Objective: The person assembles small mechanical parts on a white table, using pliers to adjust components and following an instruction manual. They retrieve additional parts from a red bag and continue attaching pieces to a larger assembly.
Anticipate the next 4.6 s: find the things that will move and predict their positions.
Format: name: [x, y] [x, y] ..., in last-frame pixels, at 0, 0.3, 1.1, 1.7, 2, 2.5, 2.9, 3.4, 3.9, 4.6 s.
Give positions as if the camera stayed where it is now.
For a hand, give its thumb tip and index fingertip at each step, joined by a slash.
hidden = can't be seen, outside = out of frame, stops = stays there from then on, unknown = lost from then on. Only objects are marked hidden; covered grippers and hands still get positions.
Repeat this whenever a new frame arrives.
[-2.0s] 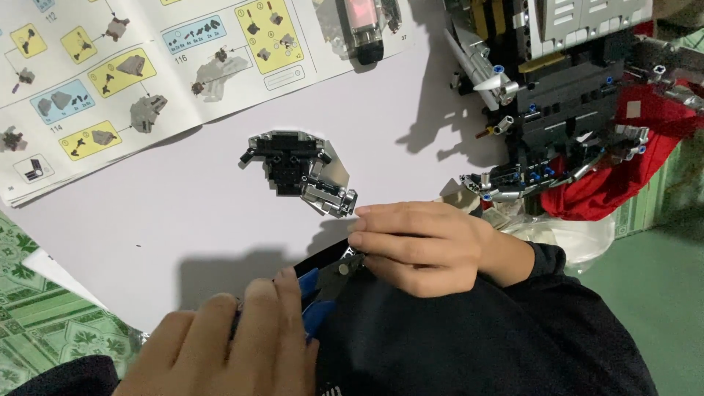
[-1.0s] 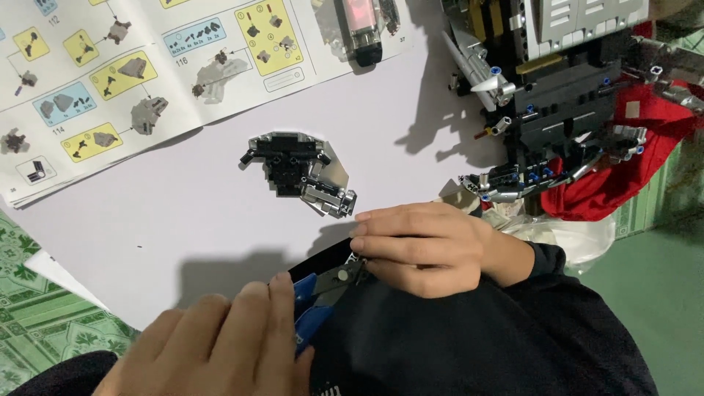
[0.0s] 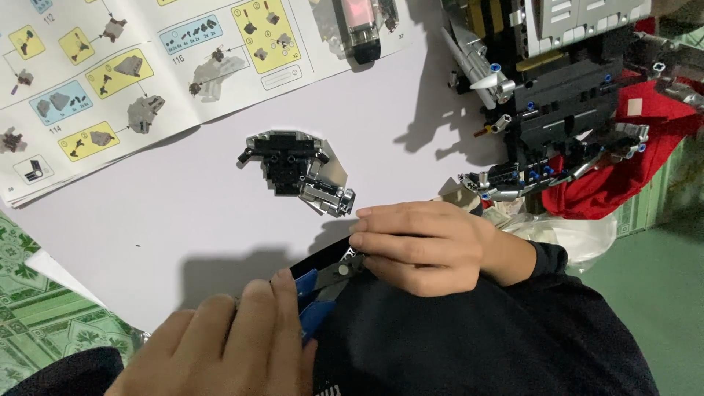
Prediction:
blue-handled cutting pliers: [317, 293] [314, 296] [305, 300] [313, 302] [309, 301] [316, 305] [277, 295] [183, 206] [177, 210] [177, 210]
small silver and black brick subassembly: [355, 254] [358, 258] [361, 263] [358, 261] [358, 262] [356, 262] [356, 262] [356, 266] [359, 290] [383, 297]
left hand: [301, 334]/[280, 280] [302, 340]/[280, 288] [292, 350]/[273, 290] [294, 349]/[280, 287] [296, 345]/[274, 290] [306, 347]/[278, 283] [249, 341]/[239, 279] [209, 232]/[159, 198] [340, 287]/[347, 282] [353, 290]/[360, 287]
right hand: [363, 262]/[375, 263] [366, 263]/[378, 268] [368, 266]/[378, 269] [369, 266]/[379, 268] [369, 267]/[374, 266] [368, 267]/[372, 262] [368, 260]/[380, 261] [370, 261]/[376, 263] [368, 280]/[371, 282] [375, 280]/[377, 278]

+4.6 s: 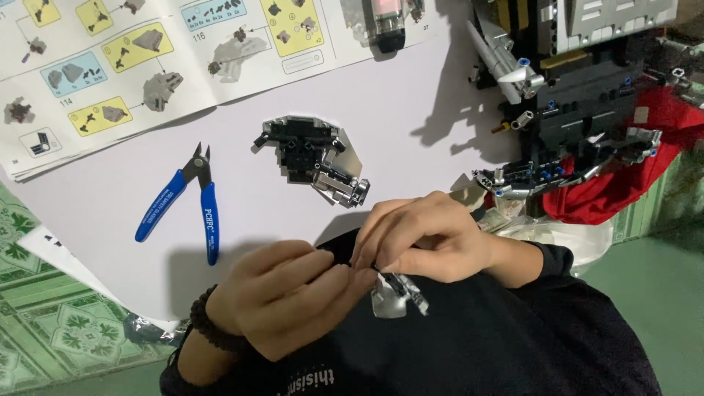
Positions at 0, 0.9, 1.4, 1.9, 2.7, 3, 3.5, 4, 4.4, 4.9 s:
small silver and black brick subassembly: [394, 288] [373, 267] [372, 268] [372, 268] [379, 274] [380, 271] [384, 271] [374, 263] [382, 264] [380, 261]
left hand: [362, 280]/[370, 277] [359, 241]/[357, 234] [361, 248]/[363, 240] [364, 248]/[363, 241] [369, 260]/[367, 253] [368, 259]/[371, 248] [349, 242]/[346, 234] [355, 238]/[351, 229] [361, 251]/[362, 238] [354, 242]/[355, 233]
right hand: [387, 270]/[389, 269] [380, 248]/[373, 240] [390, 254]/[376, 254] [381, 250]/[377, 247] [385, 257]/[382, 256] [385, 250]/[377, 251] [391, 251]/[385, 249] [390, 249]/[376, 249] [386, 251]/[374, 244] [381, 246]/[371, 240]

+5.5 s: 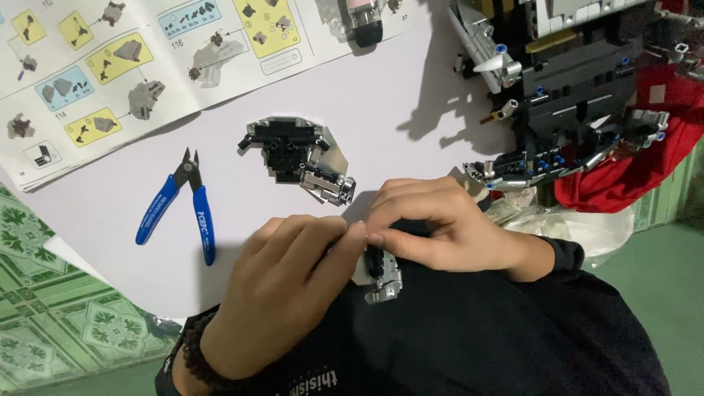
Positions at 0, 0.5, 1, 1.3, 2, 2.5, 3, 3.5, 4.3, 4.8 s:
small silver and black brick subassembly: [378, 267] [383, 278] [380, 278] [393, 278] [382, 266] [384, 264] [386, 267] [384, 264] [381, 268] [386, 272]
left hand: [351, 254]/[363, 225] [360, 274]/[368, 248] [326, 229]/[325, 241] [327, 232]/[318, 223] [338, 233]/[337, 199] [357, 250]/[359, 241] [378, 282]/[364, 271] [336, 233]/[346, 222] [372, 239]/[380, 236] [380, 253]/[370, 241]
right hand: [377, 241]/[373, 241] [378, 250]/[363, 250] [389, 249]/[384, 260] [398, 254]/[395, 257] [386, 244]/[384, 242] [391, 242]/[389, 242] [390, 244]/[390, 242] [392, 242]/[392, 240] [389, 246]/[388, 242] [388, 251]/[388, 248]

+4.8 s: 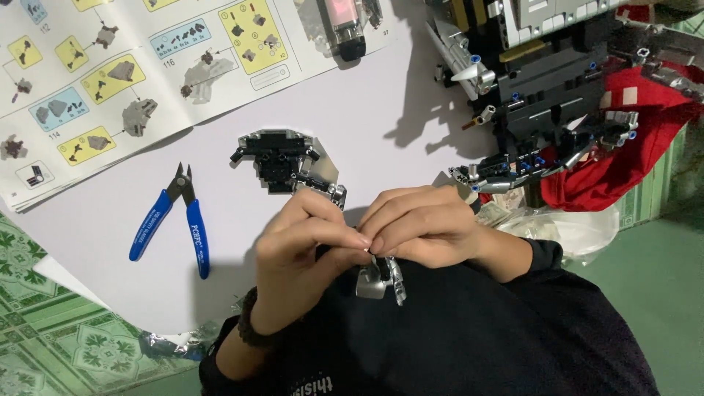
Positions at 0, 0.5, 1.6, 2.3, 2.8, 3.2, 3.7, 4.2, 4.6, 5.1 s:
small silver and black brick subassembly: [380, 274] [382, 273] [381, 274] [375, 282] [382, 286] [381, 284] [381, 288] [380, 289] [376, 295] [371, 295]
left hand: [372, 256]/[362, 244] [368, 252]/[359, 248] [371, 253]/[373, 254] [361, 265]/[368, 256] [361, 269]/[368, 253] [365, 263]/[370, 263] [361, 279]/[364, 272] [357, 269]/[364, 277] [354, 281]/[360, 279] [355, 287]/[361, 277]
right hand: [380, 254]/[380, 250] [382, 250]/[381, 250] [385, 248]/[396, 243] [382, 255]/[385, 259] [384, 257]/[387, 253] [381, 255]/[387, 256] [382, 255]/[382, 268] [378, 249]/[383, 267] [374, 257]/[378, 273] [370, 264]/[373, 277]

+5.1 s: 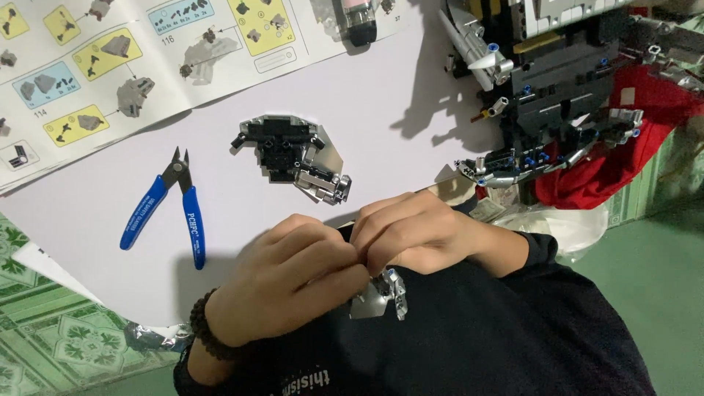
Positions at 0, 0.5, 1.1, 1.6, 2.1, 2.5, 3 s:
left hand: [360, 283]/[367, 273] [360, 275]/[360, 272] [364, 282]/[360, 287] [353, 277]/[358, 284] [352, 279]/[360, 278] [354, 274]/[357, 281] [359, 283]/[360, 293]

